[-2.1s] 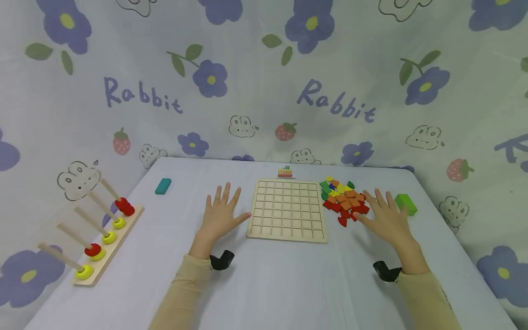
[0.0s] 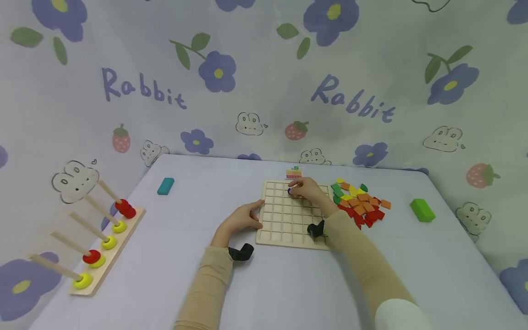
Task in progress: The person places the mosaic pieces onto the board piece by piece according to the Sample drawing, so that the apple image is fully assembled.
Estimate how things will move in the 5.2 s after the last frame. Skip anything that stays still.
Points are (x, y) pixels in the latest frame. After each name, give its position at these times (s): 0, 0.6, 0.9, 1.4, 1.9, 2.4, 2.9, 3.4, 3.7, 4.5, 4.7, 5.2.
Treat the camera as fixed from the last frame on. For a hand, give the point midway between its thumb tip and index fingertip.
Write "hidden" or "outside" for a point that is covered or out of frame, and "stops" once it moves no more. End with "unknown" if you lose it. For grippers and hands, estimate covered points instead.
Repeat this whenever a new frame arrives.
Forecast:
green mosaic piece: (337, 199) (337, 199) (337, 199) (337, 199) (337, 199) (338, 199) (327, 185) (300, 184) stops
right hand: (286, 190) (282, 192) (283, 193) (321, 178) (335, 192) (331, 200) (320, 184) (297, 183) (295, 184) (310, 179) (321, 181) (338, 189)

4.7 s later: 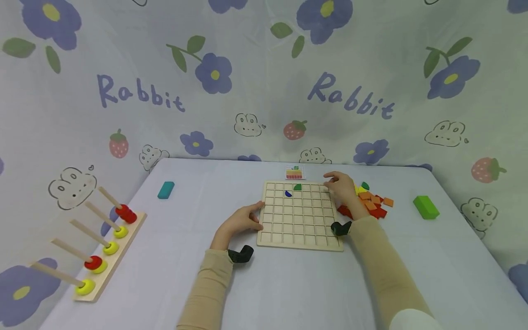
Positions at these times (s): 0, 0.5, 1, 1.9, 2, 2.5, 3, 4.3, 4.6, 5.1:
green mosaic piece: (340, 190) (340, 190) (338, 187) (313, 186) (310, 186) (307, 188) stops
right hand: (321, 180) (338, 189) (334, 184) (311, 181) (309, 182) (305, 183) (304, 185) (357, 178) (365, 183) (362, 185)

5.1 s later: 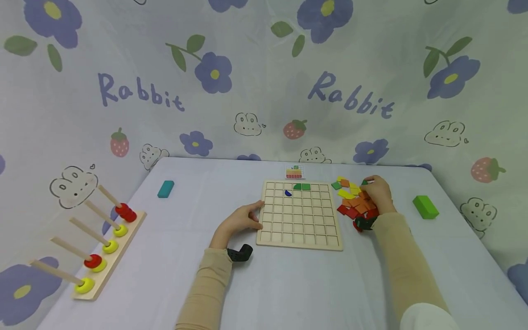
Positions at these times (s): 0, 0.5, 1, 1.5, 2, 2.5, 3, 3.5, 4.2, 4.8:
green mosaic piece: (365, 182) (357, 179) (333, 182) (309, 190) (306, 193) stops
right hand: (361, 185) (354, 179) (329, 180) (308, 188) (304, 192) (303, 193) (311, 187) (334, 184) (333, 187) (328, 180)

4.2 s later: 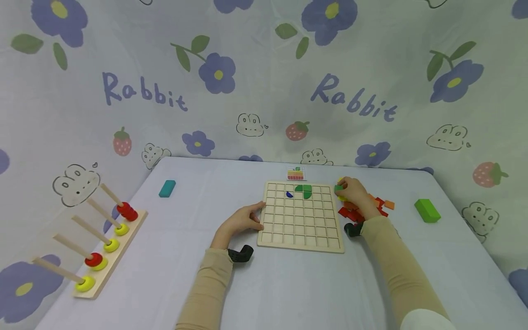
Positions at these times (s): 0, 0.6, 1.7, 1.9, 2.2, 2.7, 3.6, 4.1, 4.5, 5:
green mosaic piece: (338, 188) (333, 183) (302, 189) (301, 192) stops
yellow mosaic piece: (352, 198) (352, 198) (352, 198) (352, 198) (352, 198) (352, 198) (352, 198) (352, 197) (348, 193) (307, 184)
right hand: (335, 189) (329, 182) (299, 187) (298, 189) (296, 189) (296, 192) (348, 187) (346, 198) (342, 193) (301, 183)

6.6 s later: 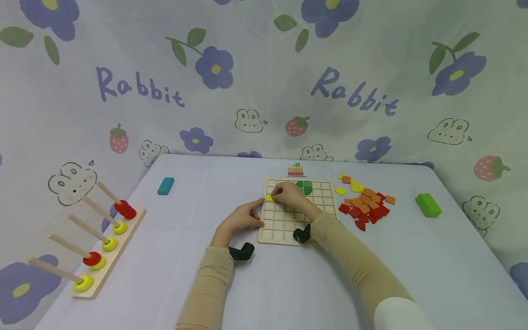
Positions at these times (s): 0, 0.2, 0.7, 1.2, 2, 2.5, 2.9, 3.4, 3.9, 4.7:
yellow mosaic piece: (341, 192) (341, 192) (341, 191) (341, 191) (338, 182) (307, 188) (283, 195) stops
right hand: (267, 199) (267, 199) (301, 186) (338, 189) (333, 182) (304, 186) (280, 193) (277, 197) (282, 191) (362, 184)

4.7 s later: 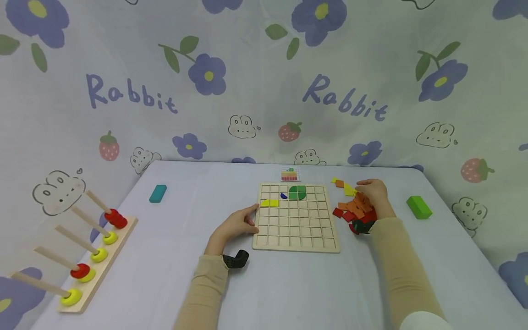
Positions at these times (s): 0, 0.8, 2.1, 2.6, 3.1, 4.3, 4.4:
yellow mosaic piece: (355, 191) (347, 182) (284, 201) stops
right hand: (355, 187) (342, 183) (279, 201) (280, 201) (318, 186) (342, 187) (342, 185)

